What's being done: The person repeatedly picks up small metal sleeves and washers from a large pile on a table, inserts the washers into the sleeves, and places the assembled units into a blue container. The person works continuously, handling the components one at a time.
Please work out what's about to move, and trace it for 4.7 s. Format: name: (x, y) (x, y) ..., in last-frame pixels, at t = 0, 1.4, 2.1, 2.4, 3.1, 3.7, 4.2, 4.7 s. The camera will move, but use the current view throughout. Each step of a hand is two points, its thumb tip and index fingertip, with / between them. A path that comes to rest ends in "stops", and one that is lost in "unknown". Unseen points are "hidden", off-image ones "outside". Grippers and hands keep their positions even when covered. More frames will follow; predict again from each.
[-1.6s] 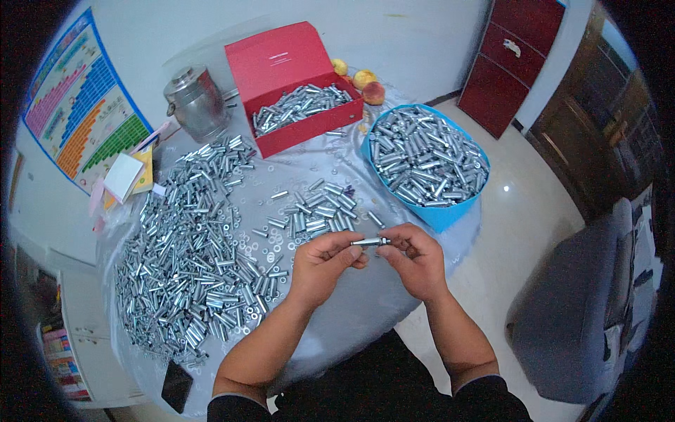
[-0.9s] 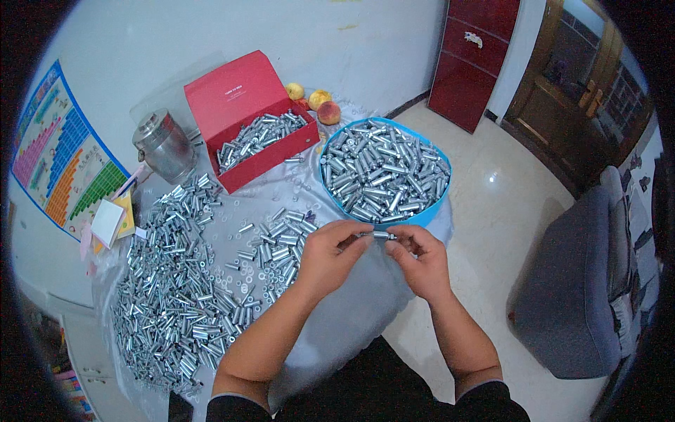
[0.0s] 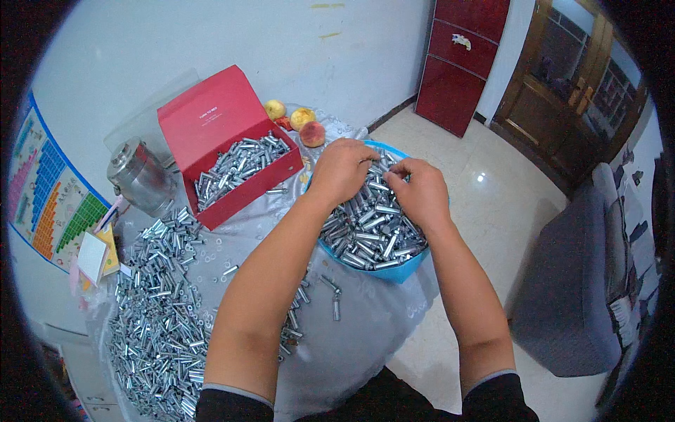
silver metal sleeve: hidden hidden hidden (232, 303) (209, 325) (210, 324) (199, 322) (215, 323)
left hand: (369, 161)/(374, 156) (208, 275)/(209, 269) (237, 312)/(236, 303) (230, 311)/(226, 303) (208, 335)/(200, 328) (221, 337)/(214, 331) (201, 329)/(206, 325) (216, 327)/(225, 319)
right hand: (391, 174)/(398, 172) (260, 258)/(263, 254) (246, 293)/(247, 286) (243, 287)/(246, 280) (236, 314)/(234, 308) (228, 311)/(225, 308) (233, 322)/(232, 315) (232, 342)/(224, 332)

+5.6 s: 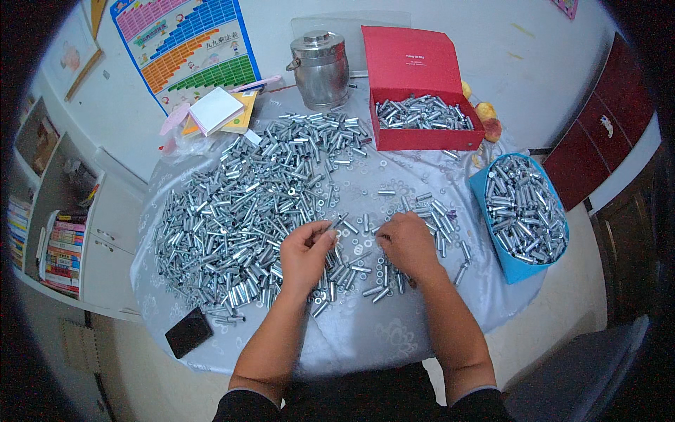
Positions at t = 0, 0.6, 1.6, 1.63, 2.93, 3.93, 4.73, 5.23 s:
silver metal sleeve: (339, 222) (339, 223) (343, 227) (343, 227) (349, 230) (360, 244) (357, 235) (356, 235)
silver threaded bolt: (340, 220) (340, 222) (345, 226) (345, 226) (352, 228) (362, 243) (359, 234) (358, 234)
silver metal sleeve: (372, 291) (372, 291) (372, 291) (372, 291) (372, 291) (373, 307) (374, 325) (374, 325)
silver metal sleeve: (381, 295) (381, 295) (381, 295) (381, 295) (381, 295) (390, 317) (402, 350) (404, 322)
left hand: (331, 234)/(329, 226) (332, 236)/(330, 227) (335, 239)/(333, 230) (335, 239)/(334, 231) (338, 240)/(341, 229) (347, 250)/(352, 242) (343, 244)/(348, 236) (343, 243)/(347, 234)
right hand: (382, 240)/(385, 236) (368, 234)/(375, 225) (367, 218)/(365, 219) (366, 220)/(364, 221) (365, 226)/(364, 230) (379, 259)/(380, 253) (372, 233)/(371, 229) (403, 352)/(395, 338)

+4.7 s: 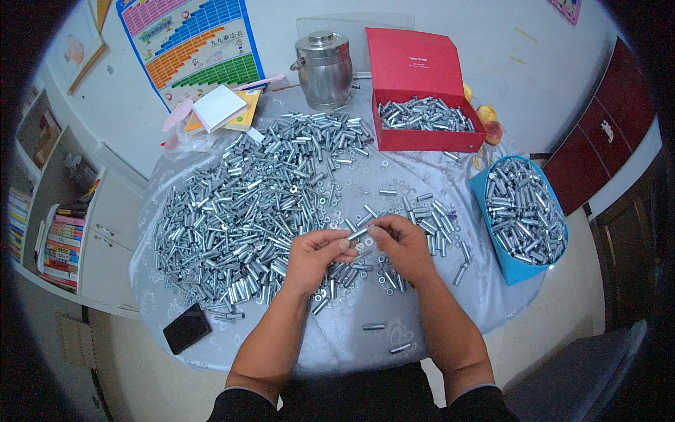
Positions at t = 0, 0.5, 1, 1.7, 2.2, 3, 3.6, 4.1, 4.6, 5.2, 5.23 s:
silver metal sleeve: (358, 233) (356, 233) (355, 231) (340, 221) (340, 223) (350, 226) (352, 232) stops
silver threaded bolt: (360, 232) (358, 232) (357, 230) (342, 219) (342, 220) (353, 225) (354, 231) stops
small silver hex nut: hidden hidden hidden hidden hidden (369, 219) (366, 228) (367, 227) (370, 231) stops
silver metal sleeve: (401, 348) (403, 321) (405, 294) hidden hidden hidden hidden hidden hidden hidden hidden
left hand: (344, 242)/(349, 234) (343, 241)/(348, 233) (341, 240)/(346, 231) (327, 231)/(331, 222) (328, 232)/(331, 224) (335, 236)/(337, 227) (339, 240)/(342, 230) stops
right hand: (373, 232)/(371, 227) (402, 352)/(395, 337) (389, 304)/(394, 296) (399, 218)/(399, 214) (383, 209)/(383, 206) (372, 224)/(373, 215) (368, 234)/(372, 228) (368, 233)/(368, 233) (371, 229)/(371, 230) (368, 232)/(368, 234) (368, 233)/(369, 233)

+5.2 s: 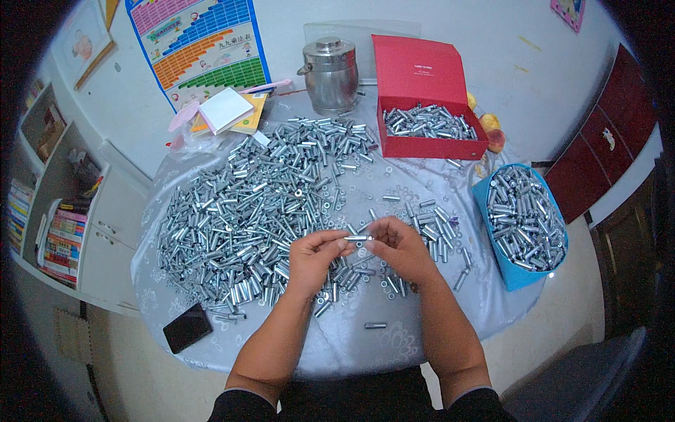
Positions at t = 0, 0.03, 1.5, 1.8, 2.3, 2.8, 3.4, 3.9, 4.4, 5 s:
silver metal sleeve: (356, 238) (357, 238) (356, 234) (363, 231) (407, 146) (410, 131) hidden hidden hidden hidden
silver threaded bolt: (359, 238) (359, 238) (358, 234) (365, 231) (410, 146) (412, 132) hidden hidden hidden hidden
small silver hex nut: (370, 238) (371, 238) (370, 233) (377, 231) (420, 144) (419, 132) hidden hidden hidden hidden
silver metal sleeve: hidden hidden hidden hidden hidden hidden hidden (390, 202) (380, 218) (372, 233)
left hand: (343, 242)/(346, 234) (343, 242)/(346, 234) (341, 239)/(348, 230) (350, 236)/(354, 227) (397, 152)/(398, 146) (403, 133)/(403, 129) (364, 186)/(362, 183) (374, 234)/(369, 228) (343, 248)/(343, 248) (339, 252)/(340, 248)
right hand: (372, 236)/(372, 238) (372, 238)/(372, 238) (372, 236)/(371, 231) (380, 228)/(378, 228) (423, 149)/(419, 142) (420, 136)/(424, 132) (393, 197)/(395, 188) (392, 211)/(390, 201) (384, 225)/(376, 209) (382, 234)/(373, 229)

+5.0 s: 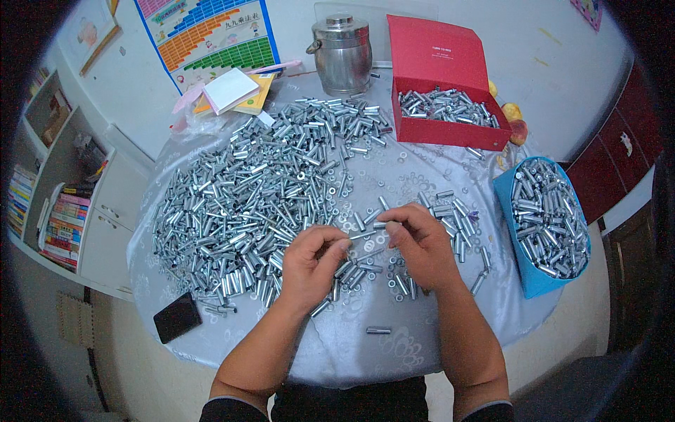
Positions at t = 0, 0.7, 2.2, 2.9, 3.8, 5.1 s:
silver metal sleeve: (381, 225) (363, 236) (352, 227) (355, 229) (318, 209) (351, 228)
silver threaded bolt: (363, 234) (359, 238) (354, 226) (357, 228) (320, 207) (353, 227)
left hand: (342, 244)/(343, 240) (348, 245)/(351, 237) (337, 233)/(343, 226) (338, 233)/(347, 228) (302, 216)/(311, 211) unknown
right hand: (393, 226)/(383, 220) (377, 234)/(373, 226) (386, 228)/(387, 225) (374, 228)/(370, 226) (351, 206)/(356, 202) (373, 222)/(368, 219)

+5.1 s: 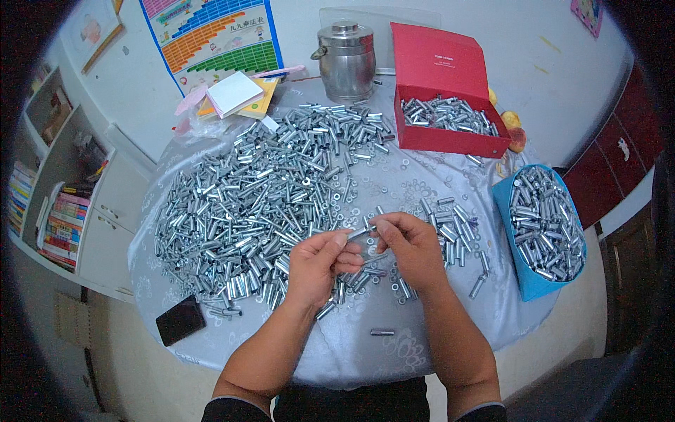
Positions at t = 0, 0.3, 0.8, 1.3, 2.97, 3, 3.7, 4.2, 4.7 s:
silver metal sleeve: (356, 233) (355, 231) (346, 224) (351, 227) (365, 240) (365, 240) (365, 240) (371, 244) (366, 241)
silver threaded bolt: (359, 232) (358, 230) (348, 222) (355, 225) (367, 239) (368, 240) (367, 240) (372, 244) (367, 241)
right hand: (378, 227)/(373, 224) (376, 234)/(372, 224) (387, 259)/(384, 252) (382, 271)/(376, 260) (382, 235)/(381, 244) (382, 235)/(380, 243) (382, 238)/(381, 240) (380, 242)/(382, 244) (380, 245)/(380, 240)

